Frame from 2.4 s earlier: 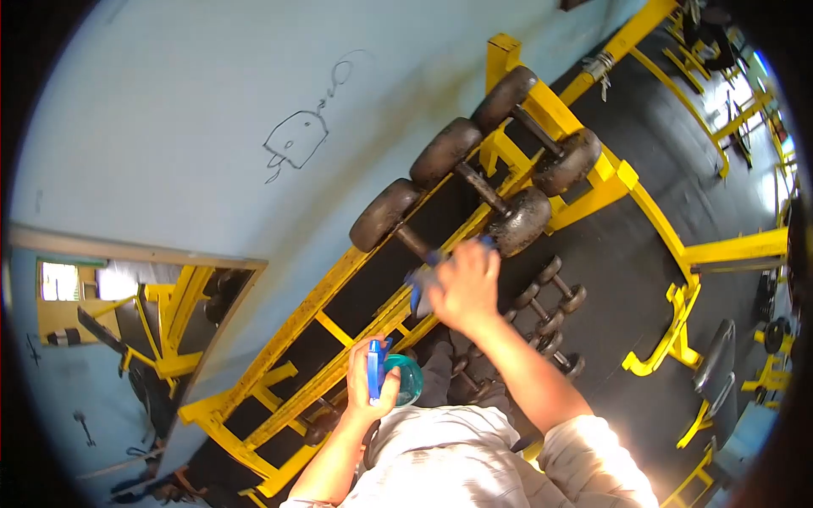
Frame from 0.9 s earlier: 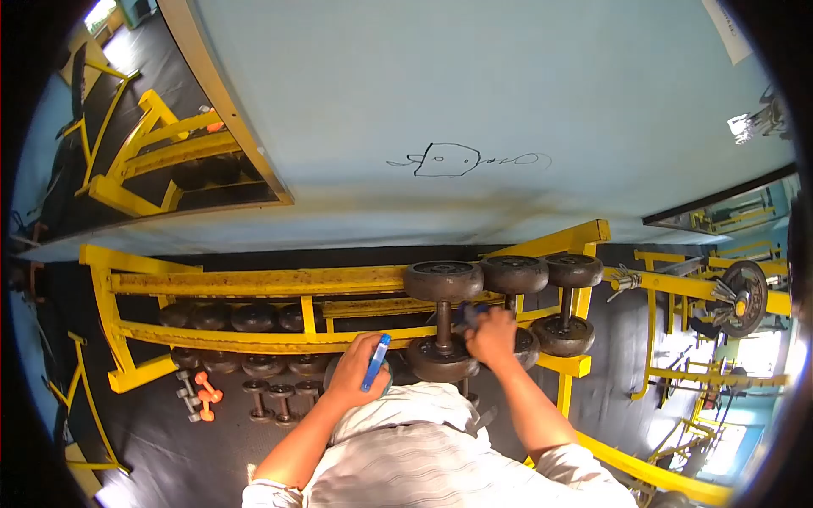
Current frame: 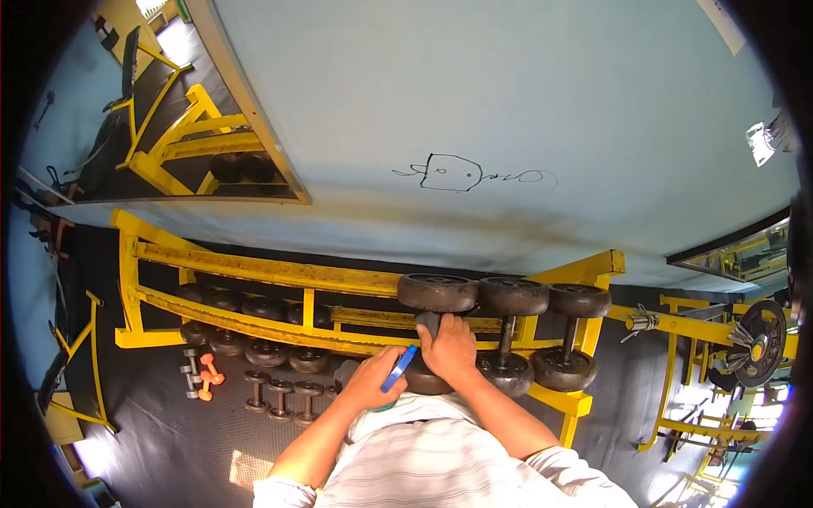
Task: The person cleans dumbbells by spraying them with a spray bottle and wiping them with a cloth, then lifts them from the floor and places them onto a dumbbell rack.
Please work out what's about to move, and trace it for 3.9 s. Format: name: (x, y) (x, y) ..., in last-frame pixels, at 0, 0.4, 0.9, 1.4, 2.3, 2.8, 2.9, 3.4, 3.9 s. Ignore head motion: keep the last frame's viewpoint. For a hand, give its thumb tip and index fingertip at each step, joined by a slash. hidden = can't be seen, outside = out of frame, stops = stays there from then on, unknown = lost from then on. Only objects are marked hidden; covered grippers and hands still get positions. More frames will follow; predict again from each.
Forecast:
teal spray bottle with blue trigger: (394, 376) (385, 369) (390, 363) (413, 367) (402, 364) (410, 366) (406, 368) (385, 364) (375, 360)
grey and blue cloth: (428, 324) (411, 321) (427, 323) (466, 332) (437, 326) (442, 339) (436, 336) (388, 320) (442, 288)
left hand: (402, 382)/(404, 352) (394, 373)/(391, 343) (400, 368)/(397, 338) (424, 367)/(425, 342) (409, 358)/(409, 326) (418, 361)/(420, 329) (413, 361)/(415, 331) (391, 357)/(391, 328) (381, 353)/(373, 323)
right hand: (423, 330)/(443, 324) (422, 340)/(420, 318) (436, 343)/(434, 320) (481, 329)/(476, 325) (462, 306)/(459, 300) (456, 310)/(453, 305) (440, 306)/(435, 307) (399, 311)/(394, 307) (417, 317)/(428, 289)

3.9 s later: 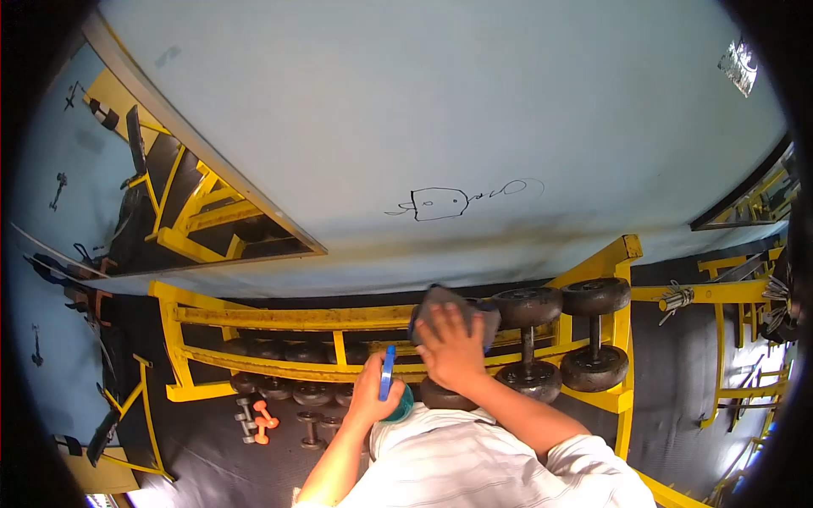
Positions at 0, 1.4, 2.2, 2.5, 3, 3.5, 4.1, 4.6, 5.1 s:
teal spray bottle with blue trigger: (393, 387) (366, 380) (400, 368) (404, 371) (410, 374) (442, 411) (401, 441) (418, 480) (442, 503)
grey and blue cloth: (447, 314) (412, 316) (440, 296) (417, 309) (483, 323) (481, 359) (450, 429) (464, 481) (481, 498)
left hand: (397, 381)/(387, 354) (373, 381)/(357, 359) (408, 371)/(399, 345) (412, 375)/(402, 348) (418, 378)/(413, 351) (450, 418)/(467, 390) (401, 444)/(434, 438) (416, 485)/(443, 490) outside
right hand: (428, 344)/(434, 316) (407, 315)/(421, 311) (437, 310)/(454, 310) (420, 306)/(434, 309) (480, 332)/(490, 326) (512, 344)/(490, 341) outside outside outside

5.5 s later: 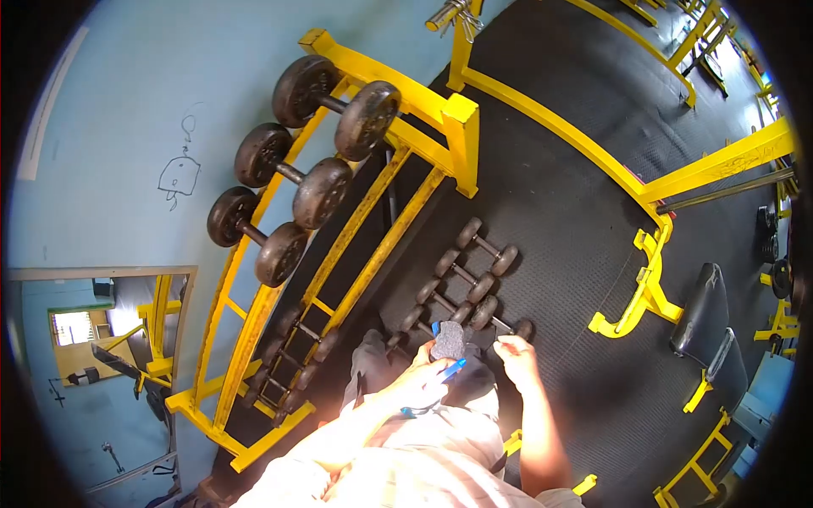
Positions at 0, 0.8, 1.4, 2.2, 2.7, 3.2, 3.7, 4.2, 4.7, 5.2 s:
teal spray bottle with blue trigger: (434, 385) (474, 336) (449, 354) (386, 373) (346, 368) (336, 363) (332, 358) (342, 361) (377, 396) (358, 374)
grey and blue cloth: (447, 340) (477, 316) (456, 331) (379, 345) (333, 355) (325, 352) (322, 344) (344, 331) (454, 350) (398, 355)
black round-headed dumbbell: (503, 325) (502, 324) (501, 335) (455, 347) (353, 320) (345, 302) (344, 306) (324, 307) stops
left hand: (443, 390)/(458, 366) (471, 340)/(481, 328) (454, 359)/(462, 341) (392, 376)/(390, 355) (351, 365)/(341, 355) (339, 357)/(327, 351) (335, 354)/(326, 346) (348, 367)/(342, 344) (385, 393)/(378, 370) (359, 367)/(352, 353)
right hand: (493, 345)/(498, 339) (498, 323)/(501, 317) (489, 340)/(492, 339) (449, 350)/(448, 352) (350, 321)/(351, 324) (335, 293)/(337, 292) (328, 293)/(331, 291) (352, 323)/(357, 331) (467, 338)/(449, 339) (395, 361)/(398, 343)

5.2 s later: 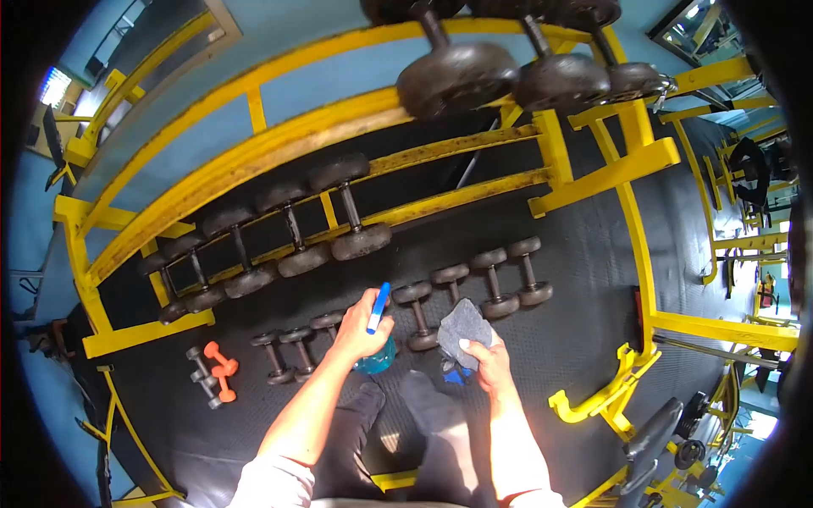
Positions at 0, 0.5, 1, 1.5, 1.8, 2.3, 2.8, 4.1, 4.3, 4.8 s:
teal spray bottle with blue trigger: (377, 333) (360, 305) (353, 312) (357, 302) (355, 299) (351, 311) (344, 316) (344, 290) (343, 288) (349, 285)
grey and blue cloth: (464, 335) (406, 257) (364, 251) (379, 249) (382, 254) (384, 261) (361, 242) (337, 203) (379, 243) (334, 201)
left hand: (389, 323)/(383, 296) (363, 302)/(360, 289) (354, 306)/(349, 290) (357, 297)/(357, 277) (355, 298)/(351, 278) (355, 308)/(349, 287) (347, 312)/(341, 292) (350, 285)/(341, 265) stops
right hand: (462, 343)/(465, 319) (400, 261)/(418, 250) (344, 263)/(364, 252) (358, 253)/(378, 244) (370, 256)/(377, 248) (371, 267)/(385, 256) (331, 278)/(332, 271) (337, 212)/(337, 187) (343, 234)/(347, 230) (342, 221)/(336, 198)

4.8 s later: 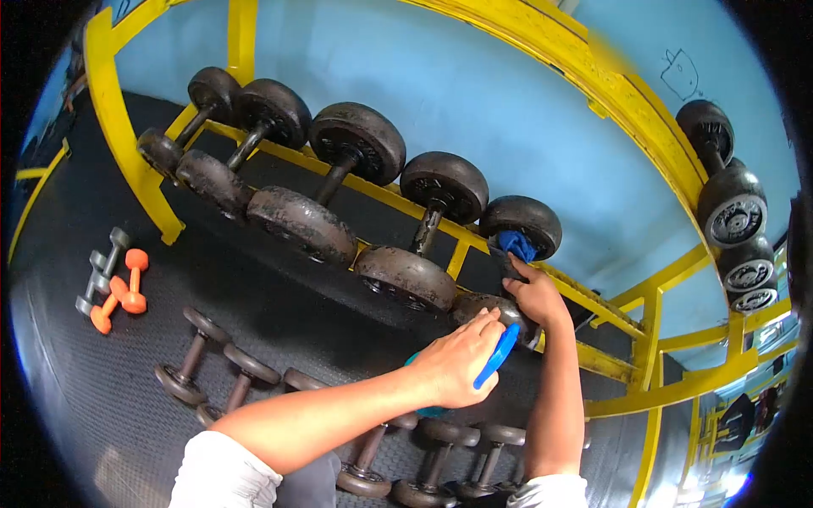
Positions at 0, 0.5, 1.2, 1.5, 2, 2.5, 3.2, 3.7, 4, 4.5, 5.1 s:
teal spray bottle with blue trigger: (476, 368) (475, 374) (479, 365) (477, 357) (476, 355) (461, 356) (490, 285) (557, 352) (569, 341) (562, 309) (568, 314)
grey and blue cloth: (511, 251) (527, 264) (540, 256) (551, 243) (516, 232) (517, 221) (534, 195) (553, 240) (534, 202) (542, 203) (552, 204)
left hand: (489, 373)/(497, 326) (494, 376)/(500, 330) (497, 361)/(502, 324) (494, 351)/(495, 314) (494, 352)/(494, 317) (484, 344)/(478, 312) (521, 243)/(514, 234) (574, 324)/(567, 299) (580, 311)/(574, 286) (560, 277)/(550, 270) (563, 283)/(555, 271)
right hand: (504, 281)/(510, 252) (518, 276)/(516, 269) (535, 263)/(538, 264) (546, 249)/(555, 237) (507, 254)/(508, 232) (536, 244)/(530, 220) (510, 229)/(504, 208) (558, 245)/(550, 246) (517, 230)/(512, 219) (509, 205)/(502, 212) (556, 218)/(558, 205)

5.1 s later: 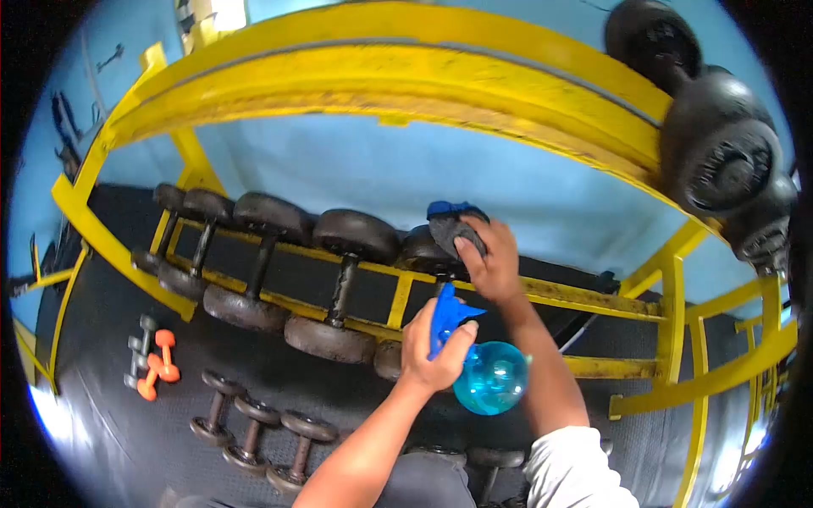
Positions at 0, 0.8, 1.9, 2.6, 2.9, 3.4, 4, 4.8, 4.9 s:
teal spray bottle with blue trigger: (478, 358) (528, 452) (380, 484) (421, 490) (428, 482) outside hidden hidden hidden
grey and blue cloth: (455, 226) (570, 415) (408, 439) (460, 462) (462, 450) outside hidden hidden hidden
left hand: (465, 324)/(458, 310) (528, 453)/(562, 425) (410, 485)/(415, 454) (424, 493)/(452, 478) (427, 483)/(454, 470) outside unknown
right hand: (461, 241)/(467, 222) (579, 423)/(593, 394) (471, 499)/(479, 469) (561, 493)/(573, 489) (526, 484)/(545, 479) outside unknown

